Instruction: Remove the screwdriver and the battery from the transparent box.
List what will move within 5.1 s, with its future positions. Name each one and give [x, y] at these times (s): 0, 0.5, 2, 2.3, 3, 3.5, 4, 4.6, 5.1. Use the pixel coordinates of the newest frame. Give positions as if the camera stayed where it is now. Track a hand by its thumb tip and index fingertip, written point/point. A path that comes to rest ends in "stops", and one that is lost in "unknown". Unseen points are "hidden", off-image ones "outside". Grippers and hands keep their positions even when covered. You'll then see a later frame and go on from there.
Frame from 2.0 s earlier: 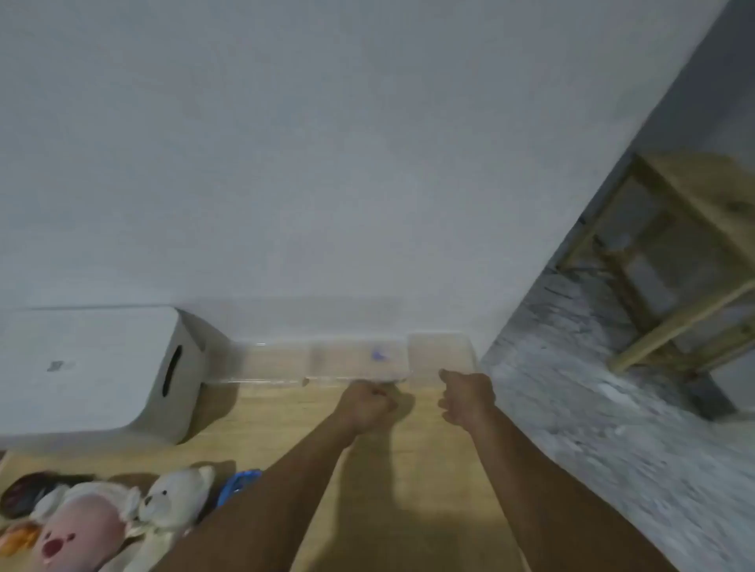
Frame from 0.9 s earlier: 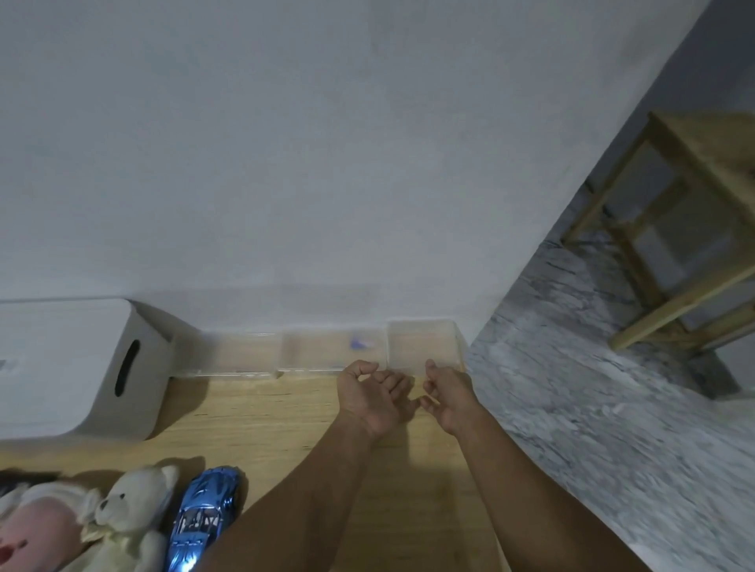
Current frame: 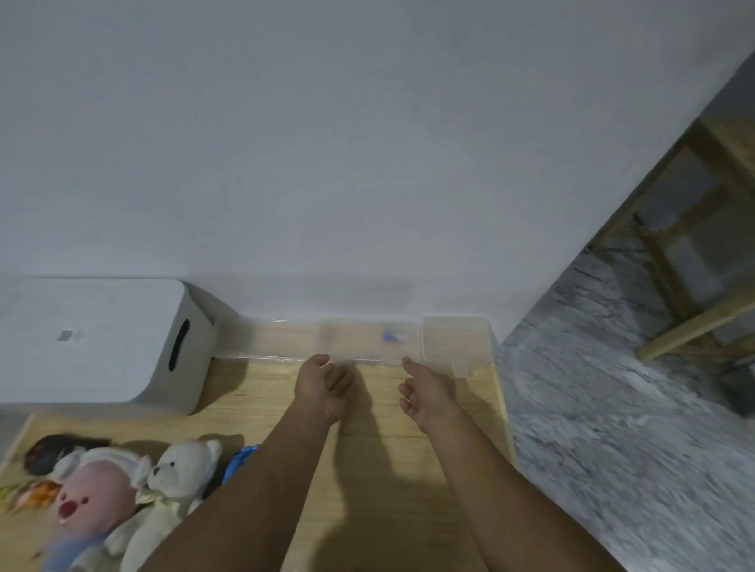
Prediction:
small black screwdriver: hidden hidden hidden [262, 351] [257, 353] [261, 354] [264, 355] [278, 371] [305, 405]
left hand: [335, 358]/[342, 365] [337, 346]/[343, 355] [231, 350]/[237, 349] [223, 340]/[230, 349] [234, 391]/[232, 344] [239, 396]/[237, 346] [240, 399]/[238, 346] [245, 391]/[234, 346] [247, 405]/[241, 379]
right hand: [399, 359]/[401, 367] [397, 351]/[390, 361] [290, 348]/[282, 363] [288, 338]/[282, 355] [271, 346]/[268, 347] [260, 347]/[274, 357] [277, 359]/[269, 355] [288, 372]/[282, 370] [308, 409]/[306, 407]

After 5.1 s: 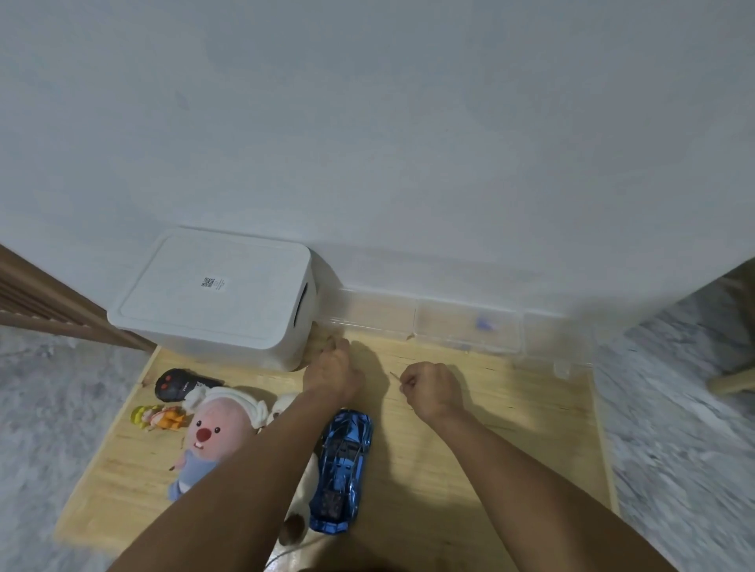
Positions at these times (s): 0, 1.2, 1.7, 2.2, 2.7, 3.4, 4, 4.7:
small black screwdriver: [401, 380] hidden hidden hidden hidden hidden [416, 401] [416, 401]
pair of blue batteries: [485, 324] [485, 324] [485, 324] hidden hidden [476, 334] [467, 372] [471, 380]
left hand: [350, 371]/[342, 346] [429, 367]/[435, 337] [422, 374]/[428, 326] [422, 379]/[428, 327] [425, 384]/[426, 329] [426, 382]/[428, 332] [425, 380]/[429, 328] [422, 378]/[433, 314]
right hand: [404, 384]/[400, 382] [486, 351]/[473, 337] [489, 342]/[483, 326] [491, 337]/[488, 344] [484, 341]/[479, 350] [477, 340]/[459, 332] [465, 374]/[468, 363] [474, 354]/[462, 327]

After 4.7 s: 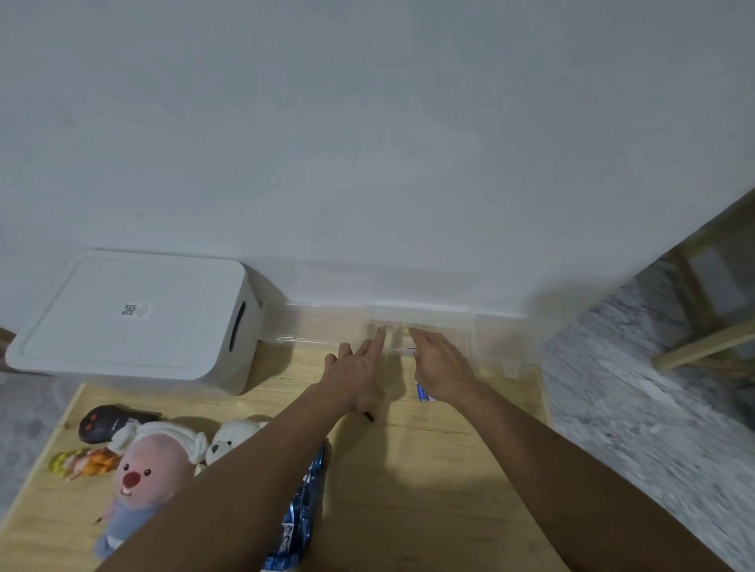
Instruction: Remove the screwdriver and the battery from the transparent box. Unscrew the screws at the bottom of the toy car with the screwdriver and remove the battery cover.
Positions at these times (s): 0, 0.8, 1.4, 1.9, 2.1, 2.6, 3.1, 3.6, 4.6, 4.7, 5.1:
small black screwdriver: [367, 415] [367, 415] [367, 415] [367, 415] [367, 415] [357, 405] [363, 417] [393, 404] [423, 344] [423, 338] [424, 337]
blue battery: [424, 355] [435, 361] hidden hidden hidden [446, 401] stops
blue toy car: [301, 507] [301, 507] [301, 507] [301, 507] [301, 507] [301, 507] [303, 512] [340, 496] [402, 405] [404, 403] [408, 403]
left hand: [371, 391]/[380, 324] [372, 394]/[379, 330] [376, 399]/[375, 342] [375, 401]/[376, 344] [361, 391]/[370, 342] [306, 421]/[295, 409] [302, 475]/[280, 449] [350, 459]/[317, 429] [372, 357]/[371, 322] [372, 354]/[368, 315] [376, 352]/[368, 311]
right hand: [425, 361]/[412, 334] [427, 367]/[432, 353] [434, 372]/[451, 372] [411, 387]/[439, 372] [410, 386]/[437, 372] [367, 406]/[369, 392] [374, 420]/[369, 415] [400, 401]/[385, 399] [423, 330]/[437, 325] [425, 322]/[439, 317] [427, 321]/[439, 317]

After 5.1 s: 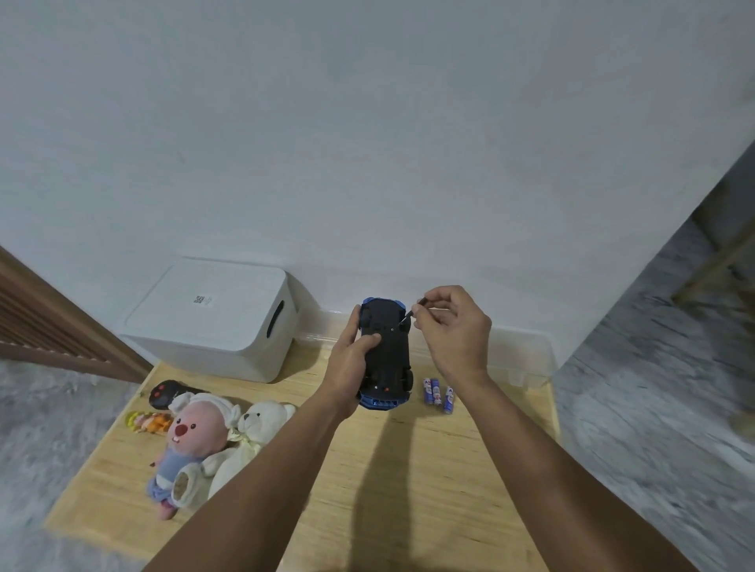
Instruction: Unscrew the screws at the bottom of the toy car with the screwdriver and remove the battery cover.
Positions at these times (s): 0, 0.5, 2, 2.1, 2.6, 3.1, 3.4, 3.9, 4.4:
small black screwdriver: [409, 314] [409, 308] [402, 297] [403, 297] [403, 297] [403, 298] [423, 305] hidden hidden
blue toy car: [385, 353] [384, 353] [385, 351] [386, 352] [385, 352] [385, 353] [383, 352] [378, 363] [352, 395]
black battery cover: [386, 351] [386, 351] [388, 350] [389, 350] [388, 350] [389, 351] [387, 350] [382, 364] [359, 392]
left hand: [378, 337]/[375, 304] [378, 336]/[374, 303] [381, 334]/[380, 303] [381, 335]/[380, 303] [381, 335]/[376, 303] [382, 336]/[379, 303] [380, 335]/[374, 303] [379, 345]/[365, 312] [354, 378]/[338, 351]
right hand: [417, 307]/[424, 301] [410, 306]/[414, 300] [403, 294]/[401, 280] [405, 293]/[403, 280] [400, 293]/[398, 281] [408, 293]/[401, 275] [413, 298]/[400, 297] [396, 331]/[395, 333] [418, 411]/[406, 401]

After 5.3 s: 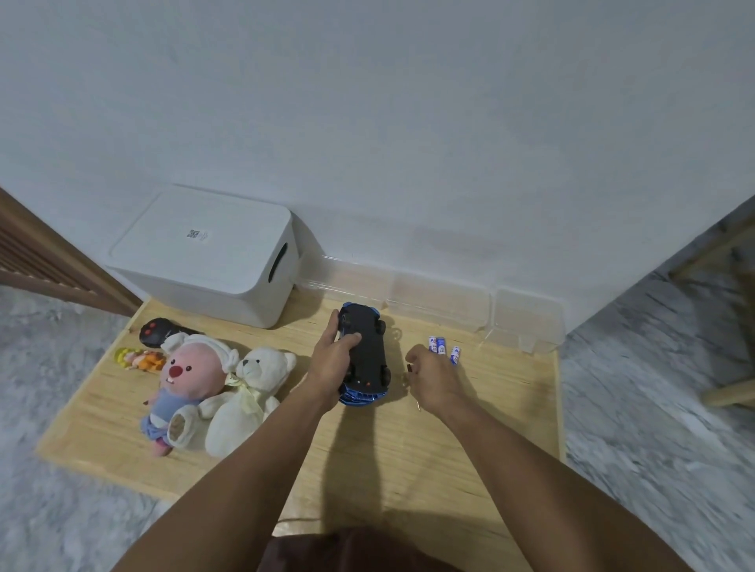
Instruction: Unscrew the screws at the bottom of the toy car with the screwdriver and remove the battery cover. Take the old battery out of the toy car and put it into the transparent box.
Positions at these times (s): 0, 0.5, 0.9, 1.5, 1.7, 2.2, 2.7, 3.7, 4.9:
blue toy car: [362, 354] [365, 353] [364, 352] [367, 359] [362, 363] [334, 358] [347, 350] [364, 338] [374, 336]
black battery cover: [366, 351] [368, 351] [367, 349] [367, 358] [364, 361] [384, 354] [383, 363] stops
bunch of three blue batteries: hidden hidden hidden hidden hidden [335, 351] [348, 344] [368, 334] [383, 338]
left hand: [358, 336]/[340, 310] [352, 333]/[349, 309] [351, 336]/[364, 311] [356, 339]/[359, 308] [351, 344]/[347, 313] [323, 342]/[335, 327] [336, 334]/[348, 331] [356, 324]/[344, 292] [378, 350]/[361, 285]
right hand: [419, 370]/[410, 359] [426, 369]/[410, 371] [424, 367]/[411, 364] [367, 340]/[365, 325] [368, 346]/[368, 336] [395, 344]/[397, 346] [392, 332]/[386, 330] [377, 319]/[383, 323] [378, 331]/[386, 324]

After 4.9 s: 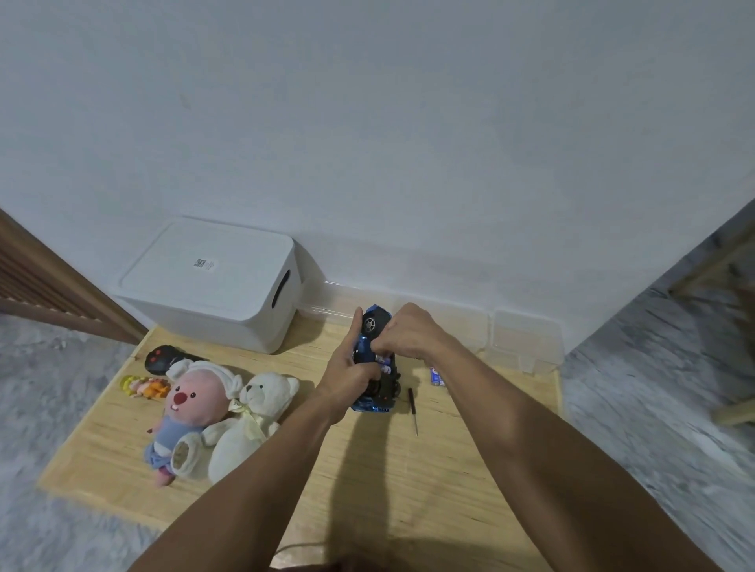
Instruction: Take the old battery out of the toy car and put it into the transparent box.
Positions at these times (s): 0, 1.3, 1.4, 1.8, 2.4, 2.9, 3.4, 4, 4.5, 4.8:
blue toy car: [375, 360] [364, 339] [365, 340] [365, 340] [362, 345] [348, 355] [340, 372] [349, 379] stops
bunch of three blue batteries: [383, 361] [402, 361] [405, 360] [409, 357] [416, 338] [415, 337] [418, 358] [477, 381] [522, 390] [533, 377]
left hand: [379, 373]/[362, 309] [359, 326]/[348, 290] [359, 327]/[346, 291] [359, 327]/[345, 292] [351, 329]/[359, 320] [344, 340]/[351, 332] [358, 371]/[336, 340] [382, 383]/[348, 353] [488, 361]/[494, 362] [507, 341]/[513, 341]
right hand: [379, 354]/[386, 348] [387, 347]/[380, 348] [387, 347]/[382, 350] [395, 341]/[388, 345] [405, 321]/[398, 320] [407, 331]/[401, 318] [414, 350]/[398, 336] [466, 361]/[460, 361] [527, 386]/[526, 373] [533, 364]/[533, 359]

